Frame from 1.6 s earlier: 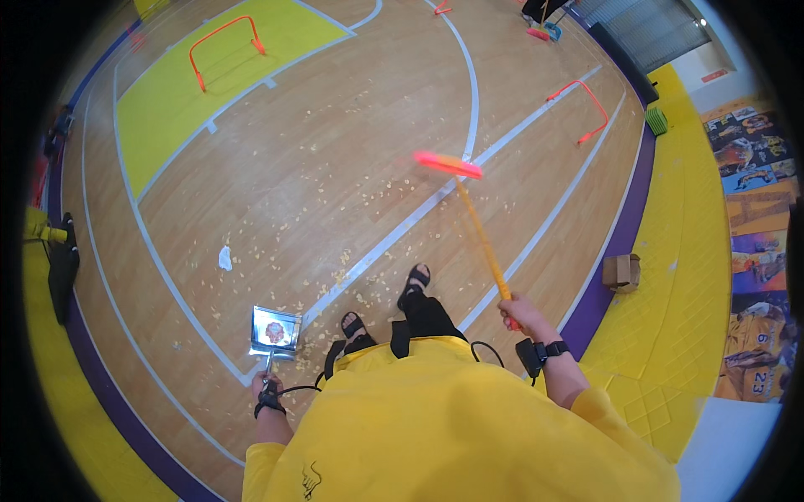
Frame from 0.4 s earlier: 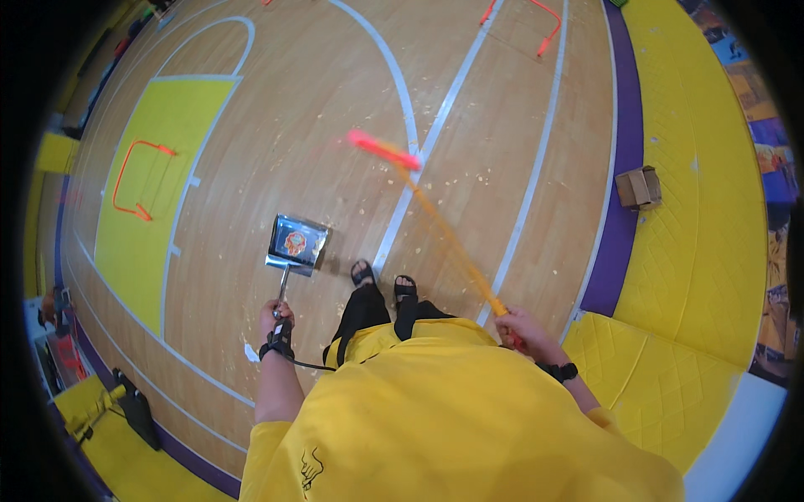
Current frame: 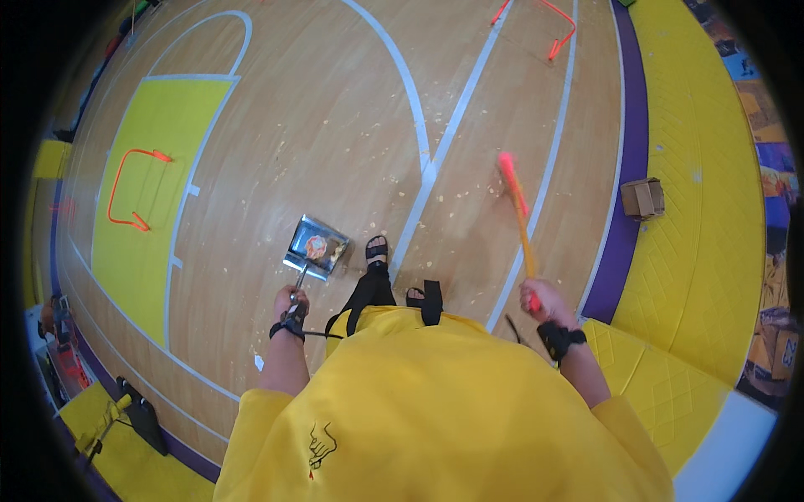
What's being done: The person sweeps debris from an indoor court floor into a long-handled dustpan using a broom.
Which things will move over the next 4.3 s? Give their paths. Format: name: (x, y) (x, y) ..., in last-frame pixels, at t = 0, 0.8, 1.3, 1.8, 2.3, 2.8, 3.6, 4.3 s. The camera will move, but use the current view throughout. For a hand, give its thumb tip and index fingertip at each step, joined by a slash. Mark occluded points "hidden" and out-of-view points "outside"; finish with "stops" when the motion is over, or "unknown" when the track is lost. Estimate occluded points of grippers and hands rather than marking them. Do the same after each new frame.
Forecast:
pink broom with orange handle: (521, 220) (493, 136) (516, 120) (482, 92) (474, 56) (349, 191) (297, 141) (259, 226)
long-handled metal dustpan: (315, 250) (316, 160) (367, 151) (369, 140) (344, 162) (320, 251) (351, 306) (393, 332)
left hand: (296, 286)/(297, 290) (292, 204)/(291, 209) (339, 191)/(339, 195) (350, 194)/(350, 200) (361, 199)/(364, 202) (350, 283)/(357, 282) (392, 325)/(397, 325) (448, 333)/(451, 331)
right hand: (523, 288)/(526, 290) (527, 227)/(528, 232) (550, 203)/(554, 211) (581, 170)/(585, 177) (543, 109)/(548, 111) (488, 131)/(488, 134) (390, 120)/(401, 116) (306, 156)/(308, 152)

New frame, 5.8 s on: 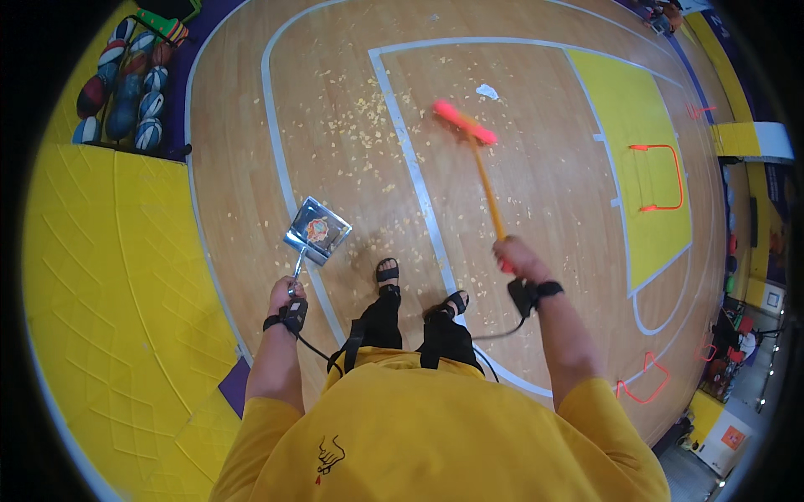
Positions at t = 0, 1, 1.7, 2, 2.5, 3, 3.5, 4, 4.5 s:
pink broom with orange handle: (484, 176) (458, 87) (379, 116) (411, 35) (350, 69) (326, 37) outside outside outside
long-handled metal dustpan: (317, 232) (291, 217) (297, 147) (273, 135) (283, 116) (258, 133) (297, 67) (392, 11) outside
left hand: (292, 278)/(294, 282) (275, 264)/(277, 267) (284, 182)/(283, 186) (257, 173)/(256, 177) (260, 149)/(258, 152) (231, 161)/(231, 163) (257, 92)/(252, 93) (350, 12)/(348, 12) outside
right hand: (495, 250)/(496, 257) (493, 149)/(496, 155) (507, 161)/(508, 165) (485, 89)/(489, 94) (429, 103)/(437, 114) (404, 66)/(409, 76) (476, 25)/(478, 31) (486, 15)/(485, 21) (504, 4)/(503, 9)

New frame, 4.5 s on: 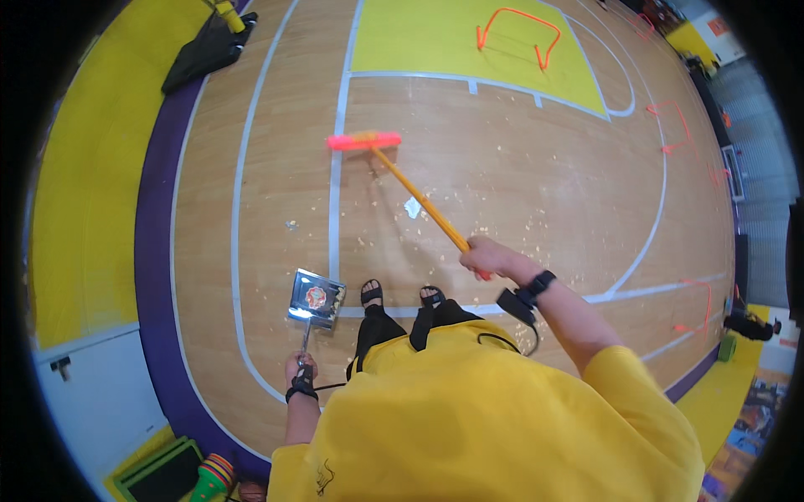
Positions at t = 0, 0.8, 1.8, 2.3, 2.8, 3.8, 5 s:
pink broom with orange handle: (408, 186) (415, 249) (440, 498) (372, 400) (402, 452) (399, 446) outside
long-handled metal dustpan: (315, 300) (336, 251) (389, 291) (404, 298) (428, 296) (432, 329) (423, 389)
left hand: (298, 347)/(301, 353) (283, 280)/(280, 284) (318, 266)/(314, 271) (360, 257)/(355, 259) (377, 252)/(372, 254) (389, 272)/(383, 273) (391, 357)/(386, 359)
right hand: (466, 261)/(469, 264) (474, 369)/(473, 373) (402, 494)/(399, 499) (283, 439)/(281, 439) (299, 460)/(294, 462) (281, 474)/(281, 470) outside

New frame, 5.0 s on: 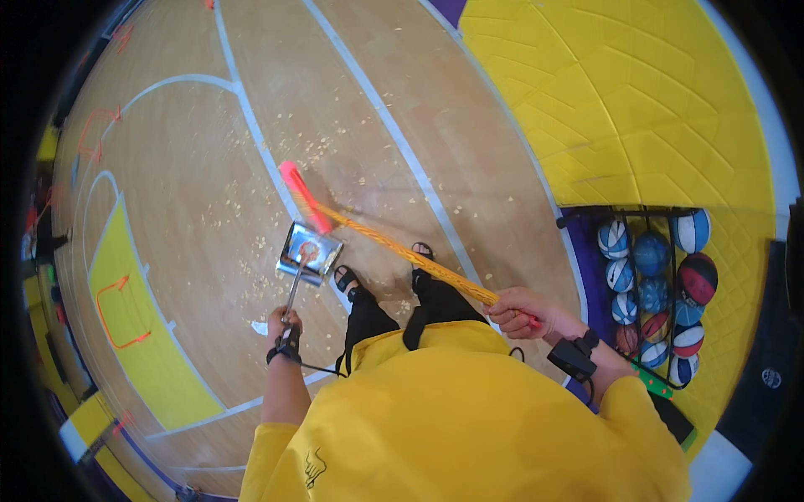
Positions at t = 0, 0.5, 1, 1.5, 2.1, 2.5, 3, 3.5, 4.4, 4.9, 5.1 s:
pink broom with orange handle: (374, 236) (345, 168) (244, 324) (288, 168) (249, 177) (262, 98) (252, 72) (177, 169) (177, 174) (155, 132) (160, 138)
long-handled metal dustpan: (308, 255) (267, 269) (253, 295) (231, 291) (240, 208) (224, 217) (216, 222) (189, 232) (186, 225) (204, 257) (223, 263)
left hand: (284, 306)/(287, 310) (262, 326)/(266, 330) (256, 339)/(258, 342) (235, 333)/(238, 337) (233, 255)/(235, 257) (221, 267)/(224, 271) (214, 262)/(216, 265) (193, 260)/(195, 261) (195, 257)/(195, 258) (229, 287)/(231, 286) (251, 287)/(252, 285)
right hand: (499, 309)/(504, 314) (423, 248)/(427, 248) (345, 351)/(347, 345) (372, 235)/(378, 236) (353, 173)/(359, 174) (359, 85)/(367, 85) (303, 91)/(310, 91) (243, 106)/(248, 107) (220, 103)/(229, 102) (193, 83)/(200, 80) (195, 102)/(201, 98)

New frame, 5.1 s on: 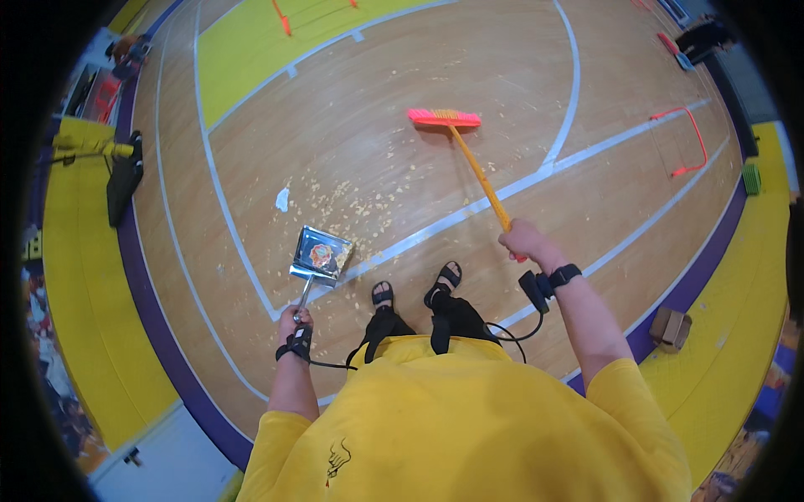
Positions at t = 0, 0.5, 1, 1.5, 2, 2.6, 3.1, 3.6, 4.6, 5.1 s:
pink broom with orange handle: (475, 168) (356, 325) (341, 236) (334, 331) (324, 219) (337, 342) (423, 316) (426, 366) (514, 441) (546, 454)
long-handled metal dustpan: (320, 256) (307, 303) (286, 334) (294, 324) (286, 333) (291, 342) (302, 348) (326, 348) (385, 317) (502, 348)
left hand: (298, 305)/(300, 308) (299, 338)/(303, 339) (283, 367)/(286, 370) (287, 359)/(290, 362) (277, 375)/(281, 378) (324, 325)/(324, 334) (367, 334)/(365, 342) (369, 339)/(366, 346) (350, 313)/(346, 317) (446, 342)/(441, 346)
right hand: (504, 243)/(509, 244) (466, 375)/(469, 371) (409, 301)/(418, 297) (435, 368)/(441, 363) (381, 278)/(390, 275) (418, 379)/(419, 371) (495, 395)/(496, 387) (453, 425)/(457, 427) (462, 482)/(458, 484) (491, 491)/(486, 494)

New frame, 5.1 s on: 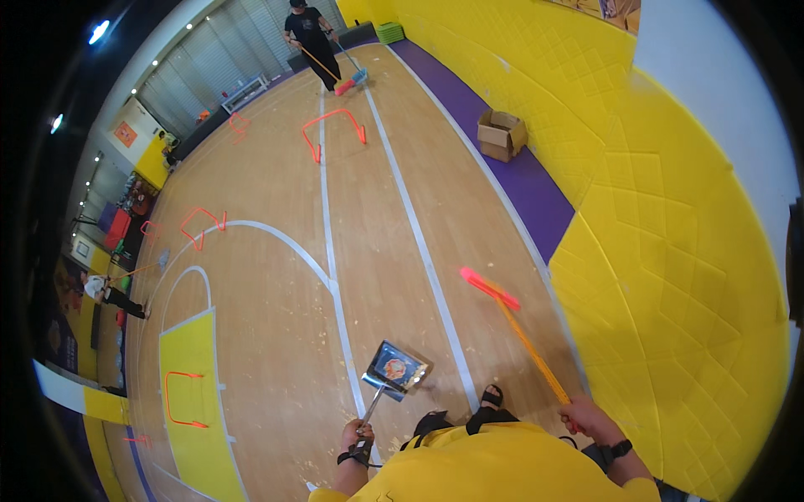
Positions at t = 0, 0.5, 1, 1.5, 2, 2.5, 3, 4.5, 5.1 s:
pink broom with orange handle: (519, 331) (514, 306) (505, 243) (444, 284) (434, 285) (481, 240) (392, 274) (356, 208) (318, 273)
long-handled metal dustpan: (394, 370) (405, 321) (394, 310) (401, 313) (382, 337) (382, 387) (366, 401) (340, 363) (329, 357)
left hand: (362, 420)/(361, 425) (369, 357)/(368, 361) (365, 330)/(367, 335) (375, 335)/(376, 339) (363, 377)/(364, 381) (368, 425)/(371, 426) (363, 432)/(366, 432) (339, 396)/(343, 395) (331, 377)/(334, 375)
right hand: (560, 410)/(563, 417) (554, 393)/(556, 397) (536, 303)/(541, 308) (502, 344)/(511, 351) (526, 329)/(533, 334) (534, 283)/(539, 287) (455, 298)/(463, 299) (393, 226)/(399, 225) (379, 219)/(387, 216)

